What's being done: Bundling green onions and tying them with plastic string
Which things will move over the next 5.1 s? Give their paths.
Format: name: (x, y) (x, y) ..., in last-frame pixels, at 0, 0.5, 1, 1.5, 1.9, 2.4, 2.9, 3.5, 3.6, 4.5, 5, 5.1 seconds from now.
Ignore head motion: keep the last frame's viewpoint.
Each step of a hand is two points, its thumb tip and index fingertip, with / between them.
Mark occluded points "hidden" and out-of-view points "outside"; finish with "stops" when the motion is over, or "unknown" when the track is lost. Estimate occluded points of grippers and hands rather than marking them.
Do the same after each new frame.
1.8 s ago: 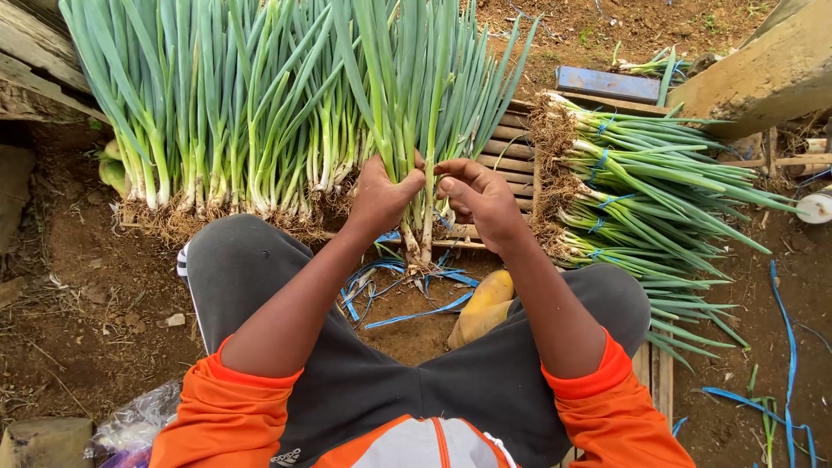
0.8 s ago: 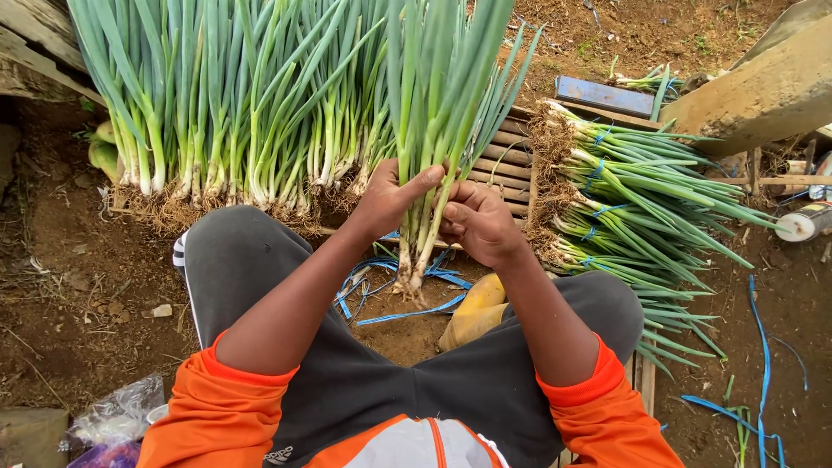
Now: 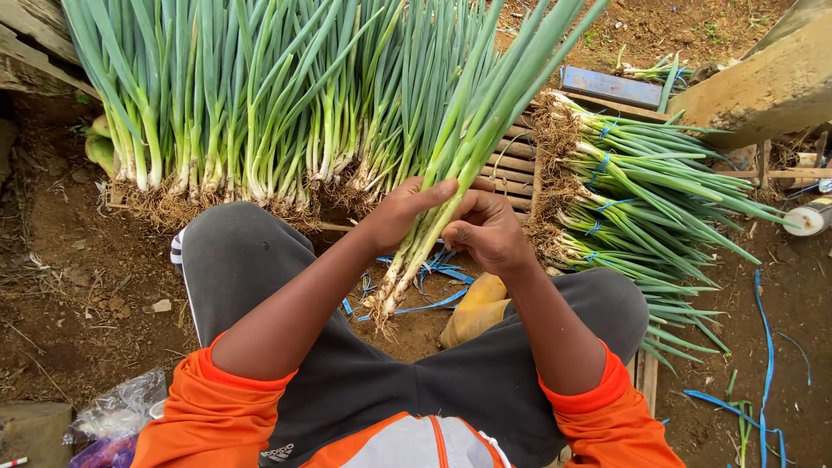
bunch of green onions: (458, 156) (377, 123) (337, 112) (386, 137) (408, 152) (401, 153) (410, 152) (419, 154) (410, 145) (376, 136) (295, 108) (282, 104)
left hand: (450, 175)/(456, 206) (417, 122)/(419, 142) (376, 108)/(371, 108) (418, 154)/(423, 138) (441, 172)/(438, 145) (433, 162)/(425, 143) (447, 173)/(440, 152) (432, 192)/(433, 172) (445, 181)/(444, 166) (422, 151)/(417, 140) (352, 105)/(343, 97) (333, 99)/(324, 90)
right hand: (446, 231)/(453, 226) (439, 219)/(443, 220) (488, 208)/(487, 211) (434, 210)/(441, 195) (438, 199)/(445, 207) (439, 200)/(437, 193) (441, 212)/(436, 209) (441, 226)/(438, 225) (444, 221)/(444, 218) (447, 196)/(447, 197) (492, 169)/(491, 176) (504, 164)/(501, 169)

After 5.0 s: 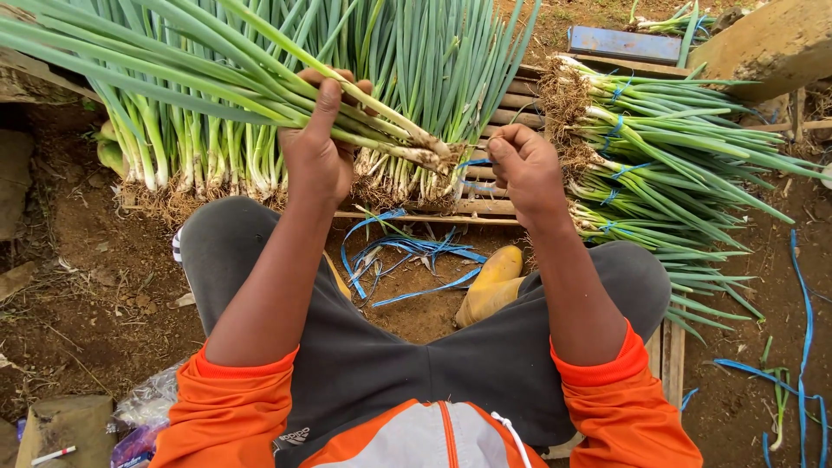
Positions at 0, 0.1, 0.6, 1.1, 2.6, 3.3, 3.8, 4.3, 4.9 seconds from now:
bunch of green onions: (279, 94) (265, 90) (289, 95) (368, 111) (387, 118) (377, 110) stops
blue plastic string: (476, 162) (481, 158) (502, 166) hidden hidden (451, 164) hidden hidden hidden
left hand: (337, 85)/(327, 77) (317, 80)/(308, 72) (350, 91)/(343, 79) (424, 133)/(413, 121) (422, 154)/(426, 140) (406, 127)/(414, 120) (404, 127)/(415, 122) (410, 127)/(419, 124) (408, 132)/(414, 116)
right hand: (493, 142)/(492, 150) (505, 136)/(502, 141) (530, 130)/(525, 135) (432, 168)/(436, 156) (461, 156)/(451, 158) (469, 143)/(463, 158) (435, 188)/(418, 162) (419, 180)/(421, 197) (424, 177)/(430, 150)

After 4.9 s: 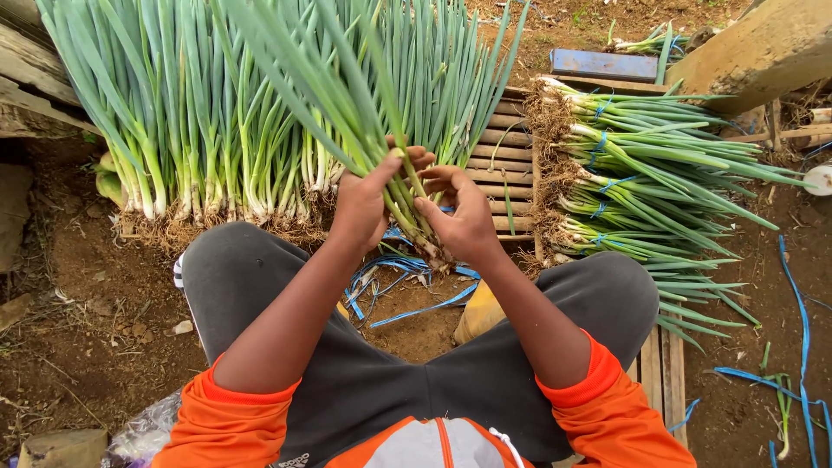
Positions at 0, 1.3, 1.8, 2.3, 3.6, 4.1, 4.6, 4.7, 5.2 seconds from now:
bunch of green onions: (368, 137) (343, 134) (323, 132) (316, 129) (366, 141) (362, 143) stops
blue plastic string: hidden hidden (430, 188) hidden hidden (446, 212) stops
left hand: (399, 156)/(405, 140) (386, 145)/(390, 133) (362, 138)/(367, 128) (350, 134)/(356, 126) (404, 155)/(410, 143) (398, 152)/(405, 139) (393, 150)/(400, 137) stops
right hand: (416, 198)/(421, 172) (421, 196)/(402, 174) (420, 203)/(413, 204) (424, 212)/(417, 205) (417, 204)/(422, 211) (413, 212)/(414, 203) stops

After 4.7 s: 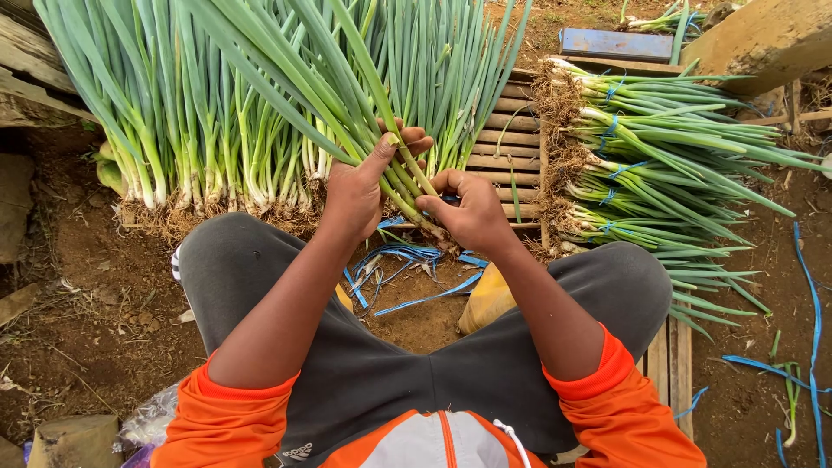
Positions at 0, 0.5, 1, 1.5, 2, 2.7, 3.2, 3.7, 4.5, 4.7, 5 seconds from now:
bunch of green onions: (359, 127) (357, 128) (378, 131) (412, 127) (475, 128) (613, 142) (627, 139) (621, 129) (623, 106) (622, 103) (604, 113)
small clump of green onions: hidden hidden hidden hidden hidden (376, 117) (376, 117) (376, 117) (376, 117) (376, 105) (371, 88)
blue plastic string: (449, 198) (447, 199) (441, 201) (435, 204) (430, 206) (515, 170) (555, 161) (539, 140) (547, 137) (540, 132) (538, 151)
left hand: (395, 136)/(403, 122) (392, 136)/(398, 121) (406, 156)/(417, 116) (406, 156)/(404, 145) (361, 131)/(374, 131) (372, 217)/(379, 222) (371, 221)/(352, 206) (384, 232)/(368, 221) (379, 188)/(359, 172) (373, 188)/(359, 184) (354, 165)/(336, 172)
right hand: (417, 196)/(421, 192) (412, 202)/(418, 192) (415, 195)/(405, 185) (422, 203)/(409, 190) (466, 188)/(460, 176) (569, 142)/(579, 139) (586, 140)/(596, 125) (578, 134)/(586, 127) (572, 125)/(581, 117) (569, 123)/(579, 114) (558, 133)/(561, 126)

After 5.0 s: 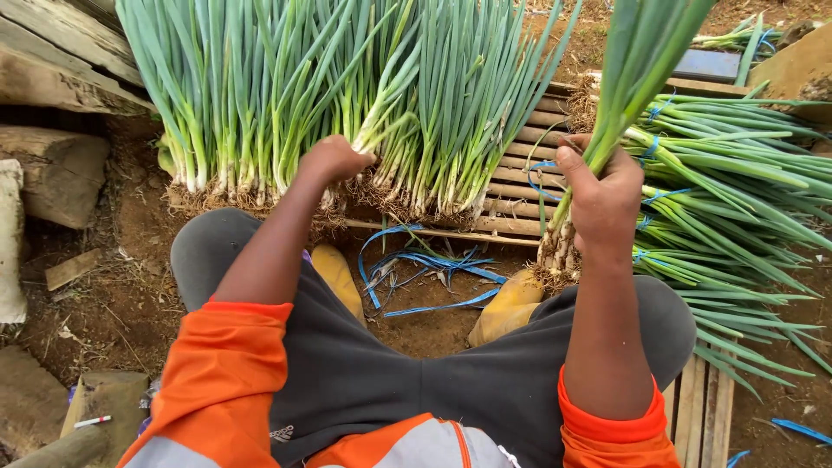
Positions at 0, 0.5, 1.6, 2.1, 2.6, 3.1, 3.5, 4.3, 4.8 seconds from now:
bunch of green onions: (611, 130) (536, 136) (504, 141) (495, 135) (477, 144) (458, 156) (472, 161) (444, 162) (450, 163)
small clump of green onions: (390, 94) (386, 92) (394, 128) (420, 121) (417, 118) (402, 134) (408, 142) (421, 145) (426, 148)
blue plastic string: (539, 165) (473, 198) (438, 192) (442, 184) hidden hidden hidden hidden hidden
left hand: (369, 166)/(353, 172) (396, 185)/(415, 188) (405, 186)/(428, 186) (429, 193)/(418, 178) (433, 190)/(424, 187) (420, 191)/(409, 184) (404, 184)/(407, 179) (411, 198)/(420, 177) (420, 191)/(418, 173)
right hand: (561, 147)/(566, 140) (482, 184)/(487, 173) (463, 185)/(454, 176) (460, 177)/(452, 167) (440, 179)/(441, 171) (427, 192)/(425, 190) (432, 185)/(430, 181) (418, 201)/(429, 186) (431, 202)/(431, 182)

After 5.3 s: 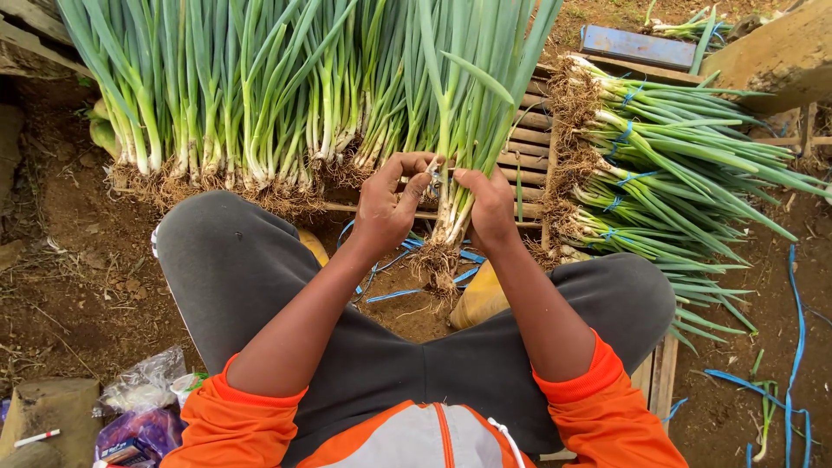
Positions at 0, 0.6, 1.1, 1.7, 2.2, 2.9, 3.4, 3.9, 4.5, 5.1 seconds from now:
bunch of green onions: (477, 137) (506, 139) (509, 137) (584, 130) (604, 134) (593, 143) (525, 139) (511, 135) (521, 136) (569, 132)
blue plastic string: hidden hidden hidden (512, 129) (516, 134) (510, 136) (462, 159) (449, 164) (451, 155) (469, 140)
strip of white onion skin: (433, 175) (441, 199) (440, 206) (440, 216) (315, 212) hidden hidden hidden hidden hidden
left hand: (429, 174)/(431, 180) (433, 186)/(446, 189) (447, 204)/(447, 205) (433, 235)/(418, 248) (288, 228)/(286, 225) (327, 190)/(321, 191) (479, 225)/(468, 212) (458, 209)/(459, 210) (455, 208)/(459, 209) (453, 208)/(461, 216)
right hand: (456, 175)/(458, 159) (471, 170)/(470, 150) (477, 166)/(478, 146) (556, 138)/(568, 119) (586, 161)/(582, 129) (557, 158)/(547, 138) (484, 175)/(489, 151) (476, 171)/(479, 154) (474, 170)/(475, 152) (524, 157)/(514, 139)

